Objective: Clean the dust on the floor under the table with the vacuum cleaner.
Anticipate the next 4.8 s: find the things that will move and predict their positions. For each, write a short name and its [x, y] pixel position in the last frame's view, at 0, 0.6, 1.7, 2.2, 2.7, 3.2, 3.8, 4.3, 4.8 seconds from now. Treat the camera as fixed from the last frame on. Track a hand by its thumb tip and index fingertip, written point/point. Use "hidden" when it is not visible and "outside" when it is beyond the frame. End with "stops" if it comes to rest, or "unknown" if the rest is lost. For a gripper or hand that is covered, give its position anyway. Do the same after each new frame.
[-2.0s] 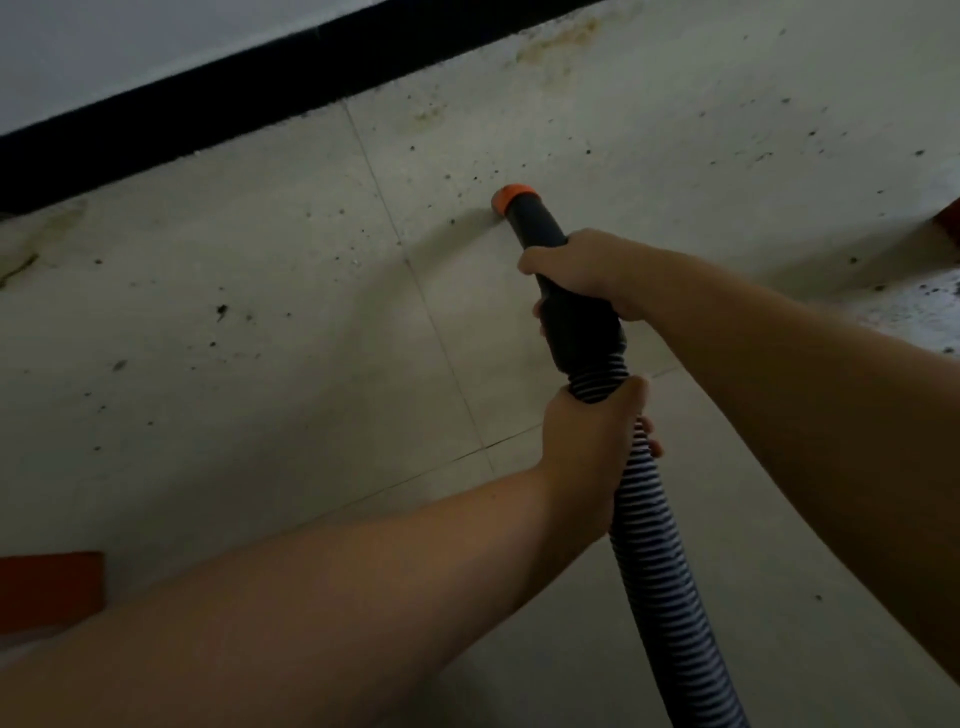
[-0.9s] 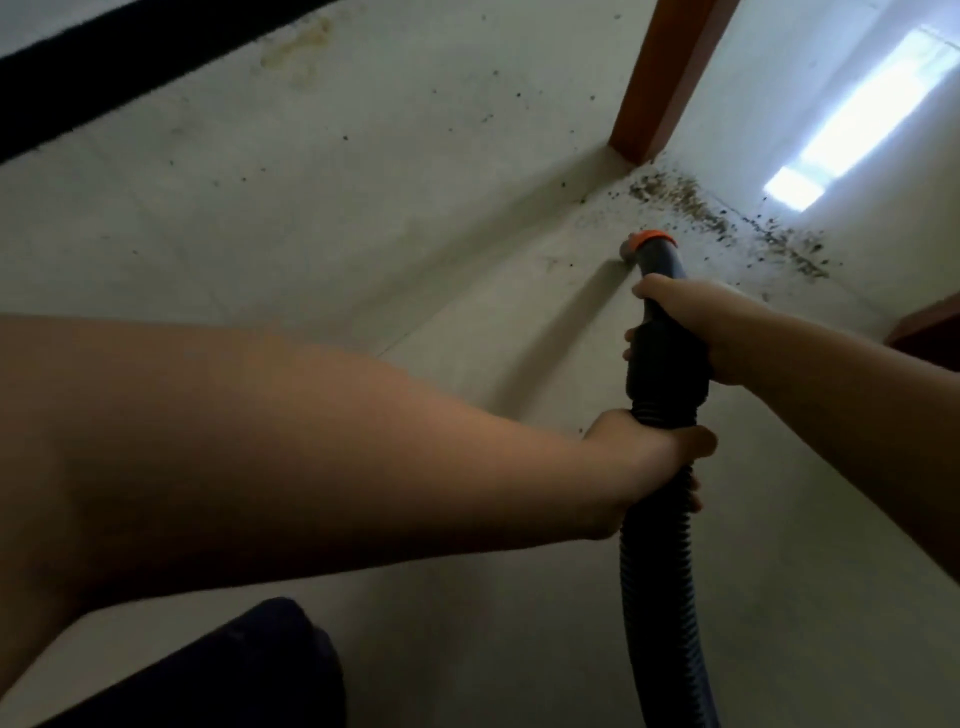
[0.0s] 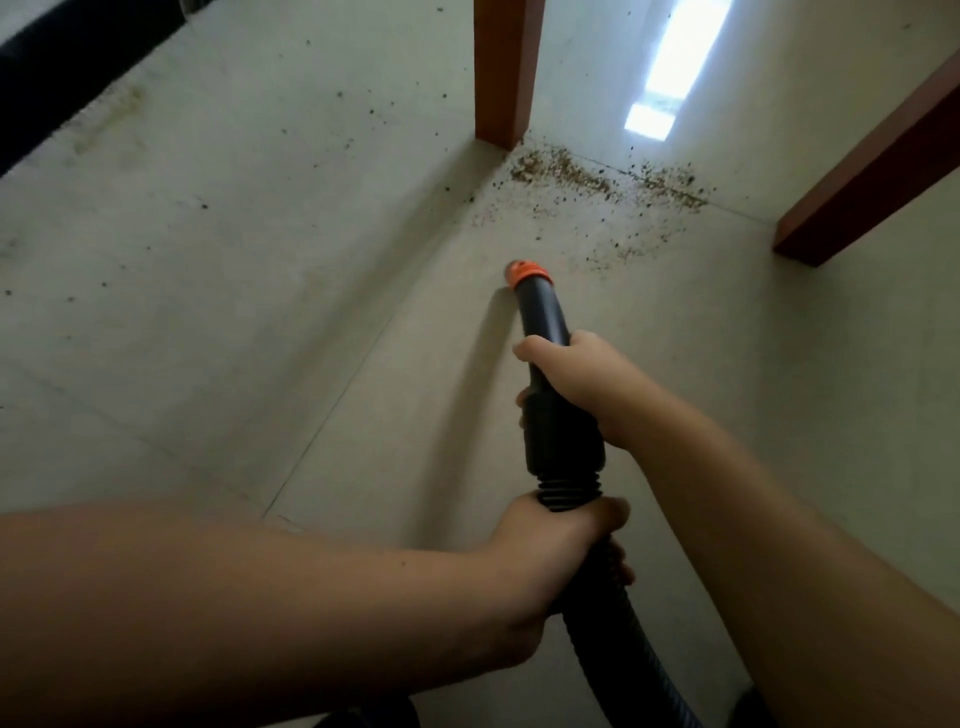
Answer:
black ribbed vacuum hose with orange-collared nozzle: [569, 492] [663, 506] [645, 424] [499, 375] [575, 429] [501, 337] [576, 344] [514, 292] [515, 269]
left hand: [629, 508]/[619, 516] [729, 546]/[711, 549] [700, 448]/[680, 452] [551, 384]/[545, 393] [628, 446]/[616, 449] [547, 344]/[540, 353] [615, 358]/[602, 365] [552, 298]/[545, 306] [552, 274]/[544, 284]
right hand: [507, 353]/[530, 358] [628, 357]/[649, 372] [615, 294]/[632, 312] [445, 261]/[467, 281] [525, 305]/[541, 313] [443, 230]/[467, 252] [563, 235]/[586, 253] [480, 192]/[503, 211] [472, 178]/[492, 192]

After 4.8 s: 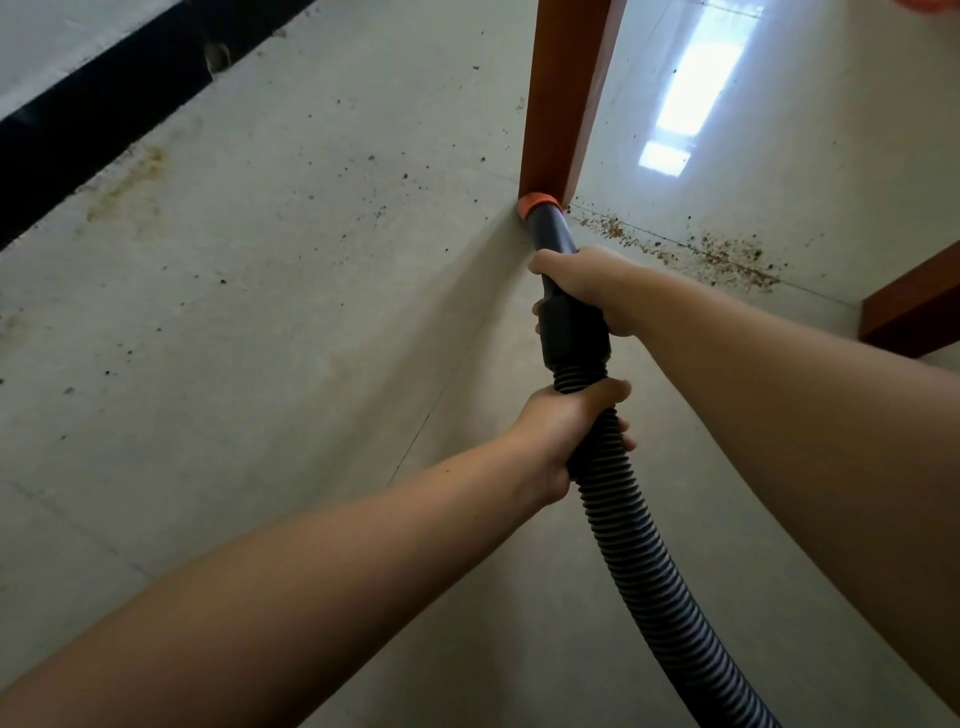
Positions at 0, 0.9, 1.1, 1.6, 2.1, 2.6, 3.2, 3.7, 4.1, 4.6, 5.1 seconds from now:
black ribbed vacuum hose with orange-collared nozzle: [581, 377] [579, 414] [607, 403] [632, 361] [722, 367] [733, 404] [826, 482] [868, 473] [863, 455] [884, 401] [860, 387]
left hand: [632, 393]/[620, 401] [640, 417]/[628, 428] [663, 419]/[650, 427] [682, 379]/[665, 382] [781, 389]/[757, 394] [805, 434]/[779, 441] [918, 526]/[882, 523] [957, 510]/[921, 508] [945, 490]/[916, 487] [948, 428]/[922, 428] [929, 404]/[902, 407]
right hand: [527, 267]/[550, 283] [483, 305]/[506, 317] [550, 281]/[574, 305] [590, 255]/[602, 273] [663, 259]/[672, 284] [672, 277]/[693, 307] [772, 338]/[786, 359] [824, 330]/[831, 359] [817, 319]/[819, 342] [852, 279]/[861, 314] [797, 269]/[805, 287]

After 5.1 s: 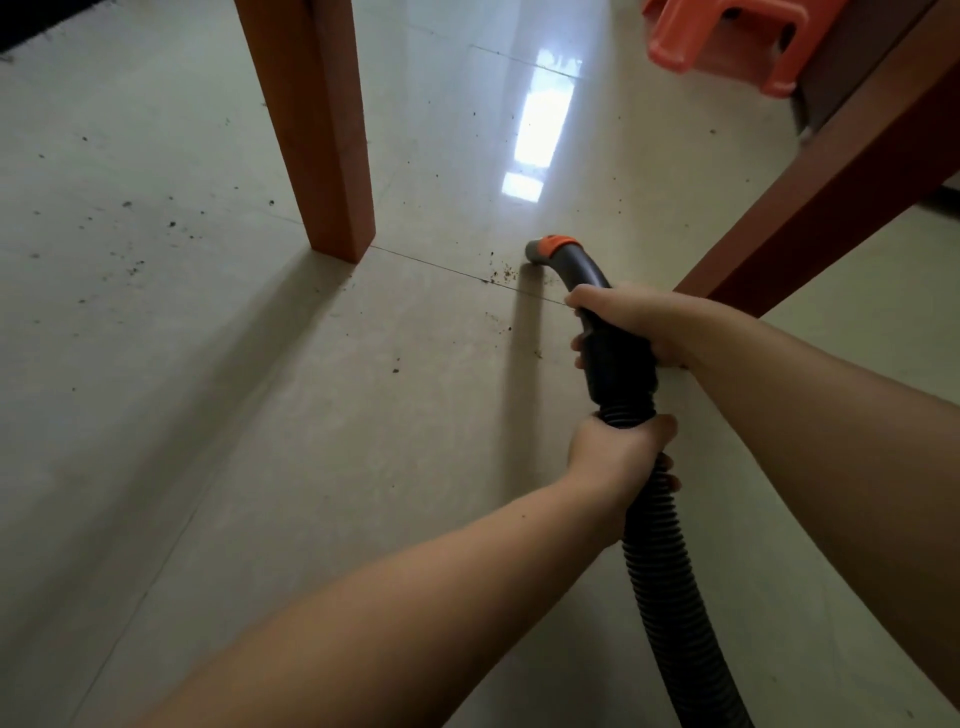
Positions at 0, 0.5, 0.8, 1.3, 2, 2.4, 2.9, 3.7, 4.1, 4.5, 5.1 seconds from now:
black ribbed vacuum hose with orange-collared nozzle: [627, 414] [658, 411] [599, 431] [630, 462] [679, 604] [595, 556] [627, 567] [515, 576] [416, 454] [484, 511] hidden
left hand: [674, 426]/[658, 430] [711, 426]/[691, 430] [651, 443]/[635, 446] [689, 484]/[668, 484] [750, 664]/[723, 646] [654, 603]/[633, 597] [696, 622]/[669, 610] [574, 606]/[559, 609] [456, 463]/[448, 476] [530, 515]/[524, 524] unknown
right hand: [562, 305]/[580, 319] [586, 300]/[605, 338] [524, 317]/[545, 343] [545, 341]/[564, 374] [589, 435]/[611, 445] [534, 407]/[556, 420] [542, 419]/[570, 425] [403, 436]/[441, 432] [313, 346]/[355, 350] [353, 397]/[390, 387] unknown

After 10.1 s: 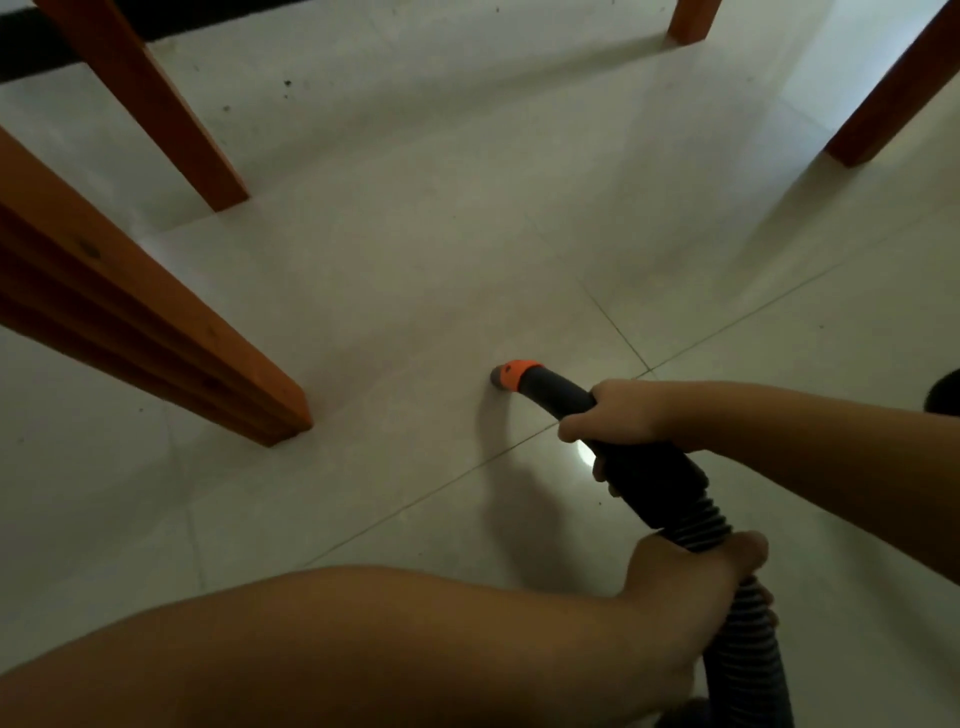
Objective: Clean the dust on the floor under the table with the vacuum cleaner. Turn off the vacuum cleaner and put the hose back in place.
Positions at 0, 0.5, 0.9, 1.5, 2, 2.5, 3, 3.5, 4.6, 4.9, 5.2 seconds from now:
black ribbed vacuum hose with orange-collared nozzle: [696, 528] [781, 364] hidden hidden hidden hidden hidden hidden hidden hidden hidden
left hand: [753, 539]/[739, 564] [824, 415]/[792, 416] unknown
right hand: [562, 436]/[581, 427] [696, 207]/[704, 239] unknown

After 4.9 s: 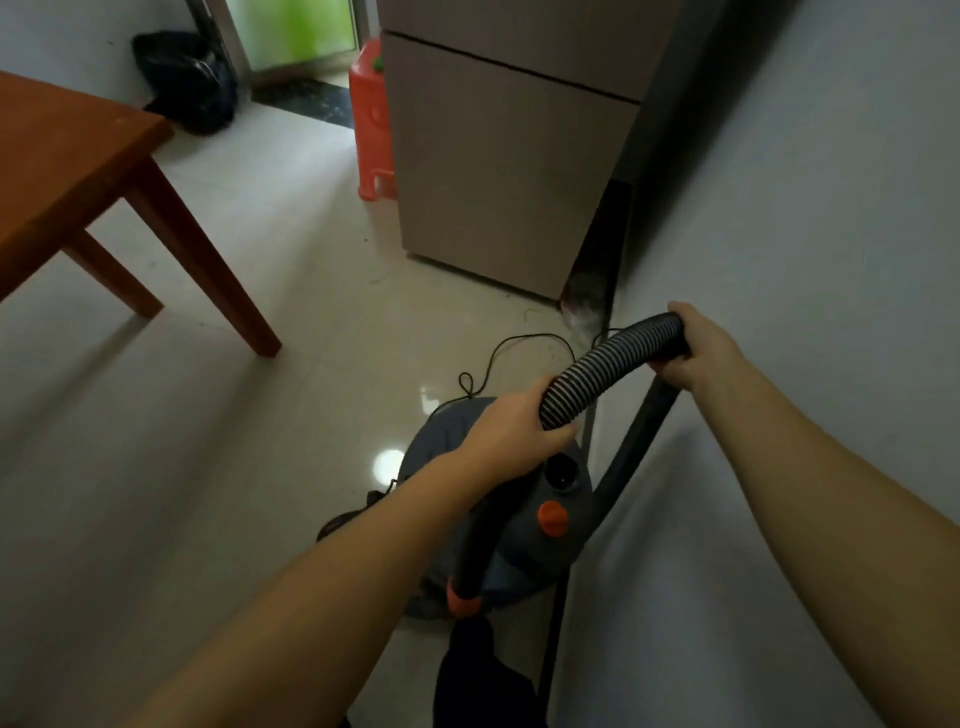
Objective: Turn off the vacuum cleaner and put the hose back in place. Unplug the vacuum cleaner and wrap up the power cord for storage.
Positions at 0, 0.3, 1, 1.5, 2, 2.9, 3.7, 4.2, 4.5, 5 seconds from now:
black ribbed vacuum hose with orange-collared nozzle: [603, 365] [478, 375] [385, 508] [384, 494] [359, 519] [28, 625] [28, 625] hidden hidden hidden
left hand: [575, 426]/[564, 379] [475, 421]/[456, 383] [396, 541]/[389, 543] [394, 510]/[385, 523] [315, 500]/[307, 502] outside [237, 123]/[250, 119] [477, 73]/[488, 81] [586, 131]/[593, 141] [640, 243]/[650, 254]
right hand: [656, 307]/[644, 324] [488, 312]/[495, 325] [367, 480]/[375, 439] [377, 500]/[374, 457] [368, 468]/[375, 448] [52, 375]/[92, 341] [299, 155]/[319, 155] [511, 149]/[519, 170] [597, 202]/[603, 220] [630, 288]/[626, 303]

